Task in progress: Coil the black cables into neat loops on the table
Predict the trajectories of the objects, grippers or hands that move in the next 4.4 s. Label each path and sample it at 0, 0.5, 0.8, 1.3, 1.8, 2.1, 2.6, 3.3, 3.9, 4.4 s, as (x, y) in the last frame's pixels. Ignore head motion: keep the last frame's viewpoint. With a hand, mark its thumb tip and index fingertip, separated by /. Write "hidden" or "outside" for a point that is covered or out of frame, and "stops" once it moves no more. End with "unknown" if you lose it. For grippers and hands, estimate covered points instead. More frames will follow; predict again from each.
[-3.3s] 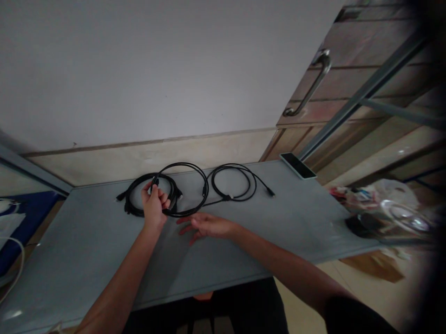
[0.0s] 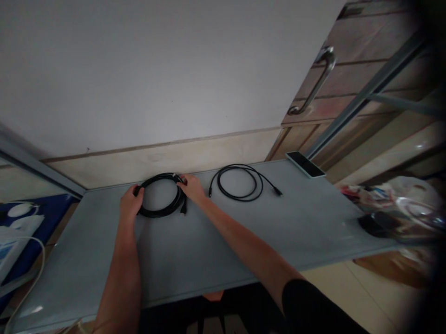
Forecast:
black cable: (240, 183) (240, 183) (240, 183) (240, 183) (240, 183) (240, 183) (240, 183) (239, 184) (233, 186) (227, 194)
left hand: (142, 188)/(139, 185) (140, 189)/(138, 184) (144, 189)/(137, 183) (144, 190)/(139, 183) (140, 187)/(135, 184) (133, 186)/(133, 185) (132, 186)/(130, 182) (189, 195)/(194, 190) (198, 201)/(201, 194) (191, 201)/(195, 197)
right hand: (178, 183)/(178, 179) (180, 185)/(177, 183) (181, 183)/(180, 180) (179, 187)/(176, 180) (181, 180)/(179, 179) (184, 180)/(181, 182) (205, 176)/(202, 178) (247, 160)/(244, 158) (239, 161)/(235, 159) (232, 183)/(227, 182)

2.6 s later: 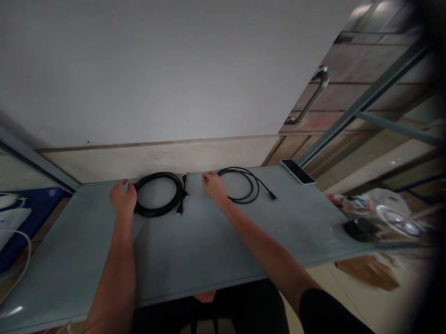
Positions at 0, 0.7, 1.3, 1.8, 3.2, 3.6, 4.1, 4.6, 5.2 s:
black cable: (238, 186) (237, 187) (232, 188) (227, 195) (235, 198) (237, 200) (232, 203) (230, 206) (226, 195)
left hand: (131, 182)/(128, 179) (190, 194)/(194, 190) (198, 200)/(200, 194) (191, 200)/(194, 196) (191, 202)/(194, 193) (202, 224)/(208, 218) (198, 198)/(198, 191) (206, 224)/(209, 220) (162, 199)/(166, 198)
right hand: (204, 177)/(201, 178) (246, 164)/(242, 162) (240, 164)/(236, 162) (231, 185)/(226, 184) (245, 186)/(241, 184) (241, 185)/(237, 184) (232, 191)/(225, 187) (229, 195)/(225, 194) (248, 184)/(244, 182)

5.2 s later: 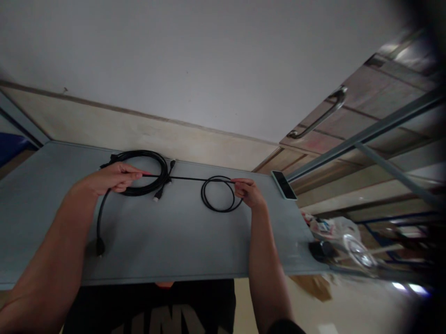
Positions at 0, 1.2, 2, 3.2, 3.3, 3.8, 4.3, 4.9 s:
black cable: (210, 189) (204, 187) (198, 195) (191, 174) (191, 174) (192, 183) (188, 181) (185, 181)
left hand: (141, 177)/(147, 178) (167, 173)/(170, 167) (176, 187)/(181, 183) (132, 152)/(135, 156) (130, 153)/(133, 155) (112, 149)/(117, 150) (116, 159)/(110, 154) (124, 158)/(123, 156)
right hand: (236, 184)/(232, 181) (220, 185)/(214, 180) (205, 193)/(198, 189) (230, 177)/(227, 176) (229, 177)/(227, 178) (223, 178)/(225, 183) (218, 179)/(215, 175) (204, 189)/(201, 188)

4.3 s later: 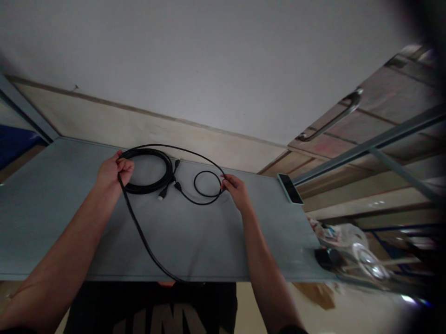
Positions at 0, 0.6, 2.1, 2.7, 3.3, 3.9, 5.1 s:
black cable: (193, 181) (190, 181) (192, 201) (190, 217) (188, 208) (190, 212) (195, 209)
left hand: (123, 156)/(117, 151) (130, 155)/(130, 154) (172, 174)/(174, 172) (187, 190)/(193, 185) (158, 162)/(161, 162) (177, 181)/(180, 163) (177, 185)/(179, 181)
right hand: (224, 180)/(221, 176) (209, 190)/(206, 189) (226, 176)/(221, 174) (214, 191)/(207, 189) (231, 179)/(231, 178) (212, 186)/(214, 190) (216, 183)/(216, 187)

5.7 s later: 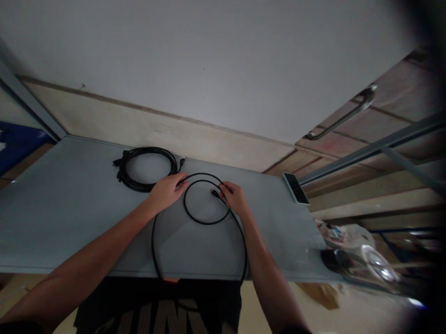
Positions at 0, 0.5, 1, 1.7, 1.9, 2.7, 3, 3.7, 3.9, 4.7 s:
black cable: (203, 213) (200, 221) (199, 219) (198, 221) (201, 219) (197, 207) (197, 210) (197, 223) (196, 220) (192, 206)
left hand: (189, 184)/(190, 177) (185, 180)/(190, 178) (187, 183)/(191, 181) (187, 183)/(192, 182) (186, 181)/(191, 180) (158, 157)/(161, 157) (165, 165)/(166, 159) (191, 187)/(196, 186) (183, 179)/(187, 178) (146, 151)/(150, 154)
right hand: (218, 185)/(220, 193) (219, 186)/(219, 193) (209, 192)/(218, 191) (214, 193)/(210, 187) (216, 188)/(211, 188) (245, 180)/(243, 175) (241, 186)/(238, 182) (214, 190)/(209, 187) (221, 188)/(216, 183) (236, 188)/(236, 188)

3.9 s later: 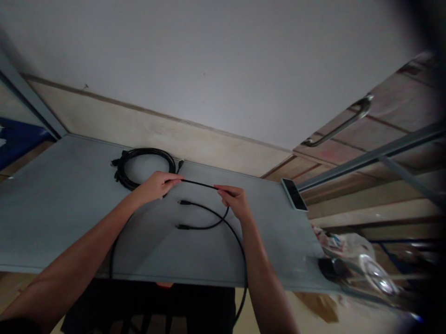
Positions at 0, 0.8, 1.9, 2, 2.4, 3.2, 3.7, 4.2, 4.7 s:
black cable: (192, 223) (188, 208) (192, 213) (192, 213) (192, 215) (193, 211) (192, 212) (195, 212) (206, 224)
left hand: (180, 181)/(185, 180) (145, 152)/(149, 155) (184, 194)/(182, 192) (183, 193)/(180, 192) (180, 188)/(172, 189) (176, 177)/(173, 183) (170, 169)/(171, 175) (182, 176)/(185, 184) (197, 190)/(200, 199)
right hand: (218, 192)/(214, 187) (234, 192)/(233, 192) (227, 203)/(226, 203) (227, 202)/(226, 203) (225, 217)/(222, 216) (246, 184)/(243, 186) (243, 183)/(241, 185) (232, 193)/(227, 198) (209, 205)/(196, 204)

